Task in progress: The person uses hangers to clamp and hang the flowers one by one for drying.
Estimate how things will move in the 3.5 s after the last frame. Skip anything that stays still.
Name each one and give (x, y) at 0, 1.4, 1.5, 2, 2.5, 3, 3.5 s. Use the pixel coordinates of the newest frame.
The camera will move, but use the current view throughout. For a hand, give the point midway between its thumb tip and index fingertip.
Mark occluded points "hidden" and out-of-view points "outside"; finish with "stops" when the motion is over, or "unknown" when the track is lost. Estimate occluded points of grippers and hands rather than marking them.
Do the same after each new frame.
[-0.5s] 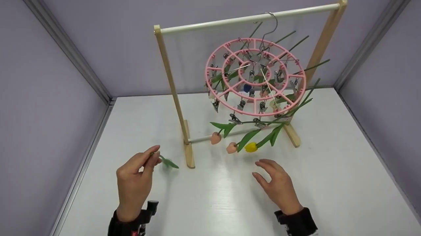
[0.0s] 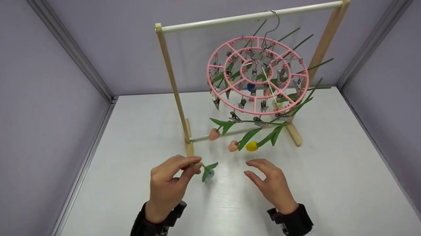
light blue artificial tulip: (206, 168) (234, 162) (235, 162) (236, 161) stops
left hand: (201, 162) (237, 139) (235, 138) (214, 123) (210, 98) (218, 94) (221, 101)
right hand: (245, 167) (233, 158) (234, 157) (236, 156) (238, 157) stops

